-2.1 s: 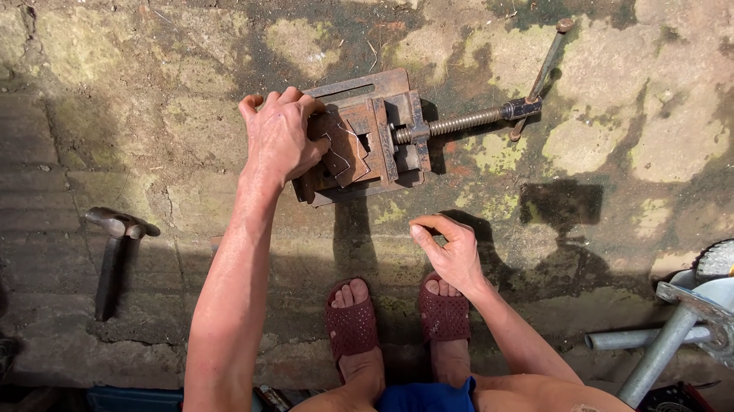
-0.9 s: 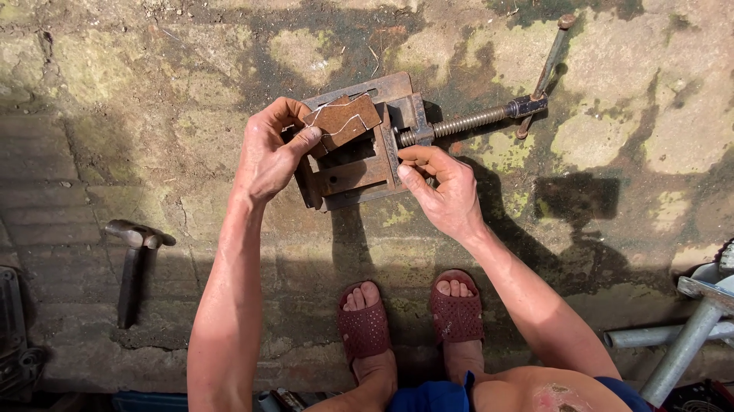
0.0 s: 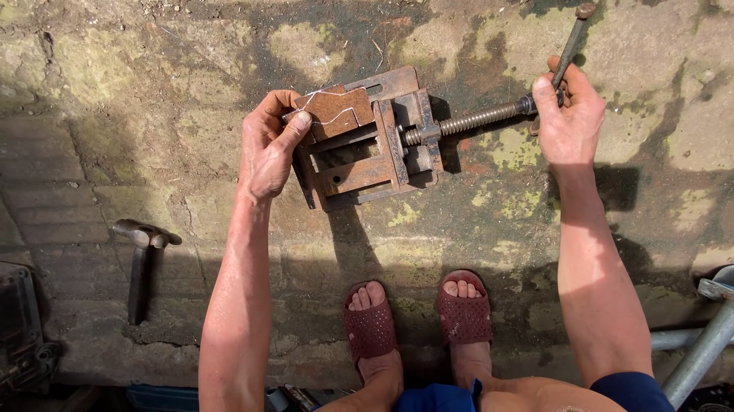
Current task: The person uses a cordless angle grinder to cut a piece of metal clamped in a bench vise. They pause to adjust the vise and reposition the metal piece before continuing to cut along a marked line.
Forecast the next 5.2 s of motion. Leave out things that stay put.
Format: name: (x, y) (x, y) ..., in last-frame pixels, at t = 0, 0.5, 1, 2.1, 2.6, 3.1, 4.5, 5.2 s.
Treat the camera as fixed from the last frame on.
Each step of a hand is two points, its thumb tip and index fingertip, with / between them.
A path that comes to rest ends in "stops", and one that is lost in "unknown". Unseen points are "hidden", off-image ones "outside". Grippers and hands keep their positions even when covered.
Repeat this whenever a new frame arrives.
rusty metal plate with white markings: (337, 111) (335, 113) (343, 116) (331, 122) (334, 127) (320, 134) stops
rusty bench vise: (372, 140) (368, 143) (374, 146) (370, 150) (369, 153) (360, 152) (358, 157) (349, 148)
left hand: (309, 115)/(304, 109) (311, 115)/(309, 112) (319, 115)/(315, 117) (308, 123)/(309, 121) (311, 124)/(312, 120) (322, 166)/(279, 121) (304, 188)/(272, 157) (300, 181)/(274, 159)
right hand: (538, 78)/(543, 70) (608, 87)/(583, 106) (636, 118)/(581, 108) (540, 189)/(535, 187) (547, 173)/(539, 217) (548, 192)/(550, 181) (565, 176)/(573, 173) (626, 165)/(600, 205)

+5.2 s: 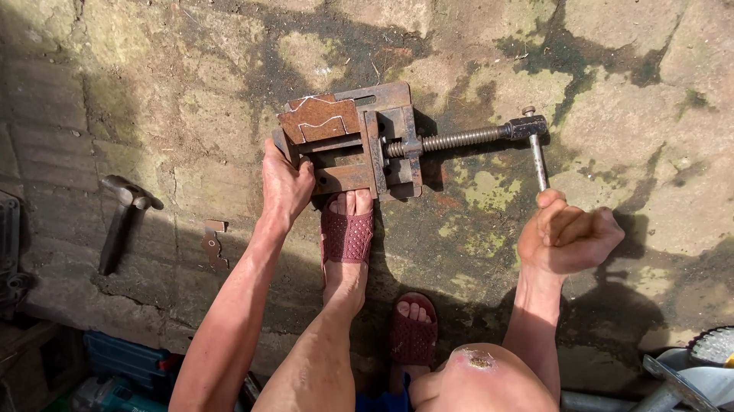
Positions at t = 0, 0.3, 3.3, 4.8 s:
rusty bench vise: (353, 144) (358, 142) (466, 152) (466, 152)
teal cordless angle grinder: hidden hidden (67, 389) (298, 381)
left hand: (304, 165)/(286, 140) (309, 162)/(292, 141) (138, 393)/(142, 377) (243, 298)/(323, 304)
right hand: (600, 215)/(569, 246) (589, 183)/(573, 228) (402, 340)/(415, 283) outside/(321, 398)

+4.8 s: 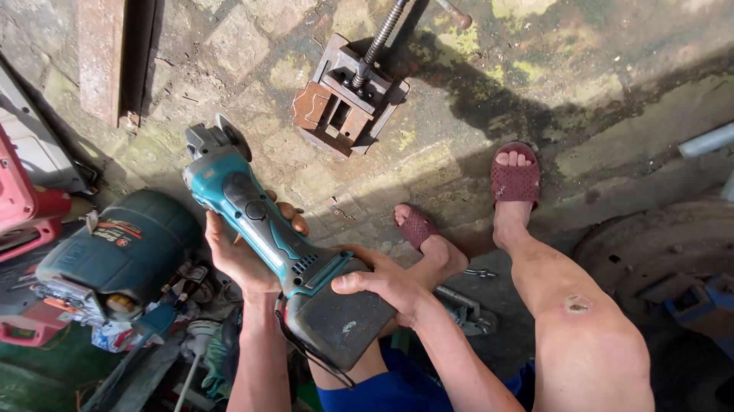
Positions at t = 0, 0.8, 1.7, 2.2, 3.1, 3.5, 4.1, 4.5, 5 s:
teal cordless angle grinder: (273, 238) (276, 163) (311, 49) (319, 43) (343, 48) (340, 46) (322, 50) (327, 48) (320, 50)
left hand: (209, 212)/(274, 194) (214, 103)/(299, 138) (320, 45)/(325, 50) (324, 38)/(315, 43) (346, 46)/(340, 53) (340, 43)/(334, 49) (327, 45)/(316, 52) (342, 46)/(333, 54) (338, 46)/(332, 53)
right hand: (326, 279)/(324, 247) (302, 232)/(325, 206) (329, 117)/(353, 112) (339, 114)/(363, 98) (358, 108)/(379, 90) (358, 110)/(380, 91) (345, 114)/(367, 97) (342, 113)/(364, 96) (335, 113)/(358, 101)

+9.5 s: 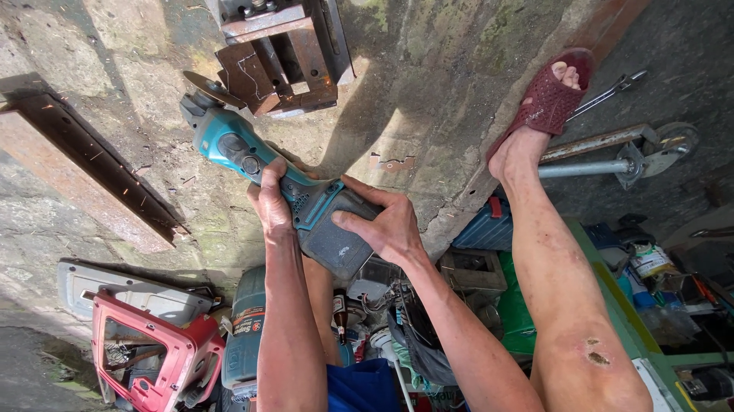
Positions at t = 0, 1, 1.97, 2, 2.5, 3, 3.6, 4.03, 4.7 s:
teal cordless angle grinder: (276, 180) (278, 180) (280, 183) (281, 183) (283, 184) (254, 196) (226, 333) (276, 315) (253, 287)
left hand: (287, 159)/(292, 165) (289, 163)/(295, 169) (291, 166)/(291, 172) (290, 166)/(289, 173) (295, 164)/(295, 170) (262, 187)/(258, 186) (233, 318)/(237, 285) (281, 283)/(290, 270) (257, 258)/(271, 240)
right hand: (335, 218)/(344, 181) (338, 218)/(347, 180) (341, 221)/(348, 181) (341, 220)/(348, 180) (342, 221)/(347, 181) (335, 243)/(341, 193) (323, 373)/(292, 325) (337, 367)/(321, 307) (292, 334)/(261, 288)

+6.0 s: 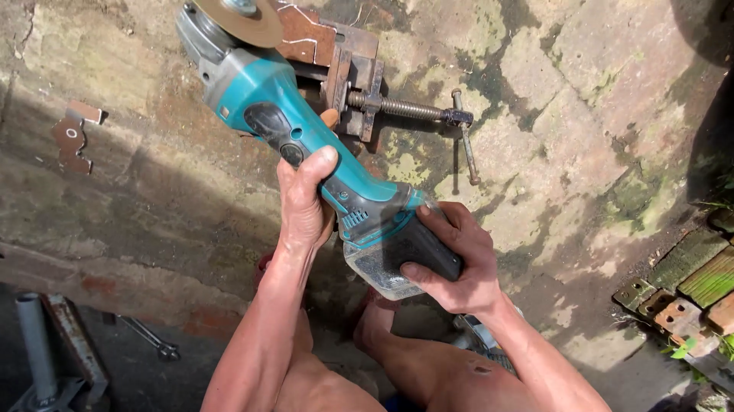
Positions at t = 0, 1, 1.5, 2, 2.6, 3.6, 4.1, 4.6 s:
teal cordless angle grinder: (315, 154) (329, 173) (327, 167) (326, 164) (323, 163) (322, 170) (323, 173) (323, 178)
left hand: (337, 157)/(332, 123) (347, 158)/(343, 160) (345, 155)/(339, 158) (339, 155)/(334, 152) (337, 155)/(329, 140) (329, 161)/(312, 133) (324, 170)/(306, 135) (318, 179)/(303, 145)
right hand: (407, 269)/(425, 208) (403, 272)/(420, 223) (406, 263)/(422, 217) (401, 261)/(420, 215) (399, 261)/(418, 215) (402, 264)/(420, 220) stops

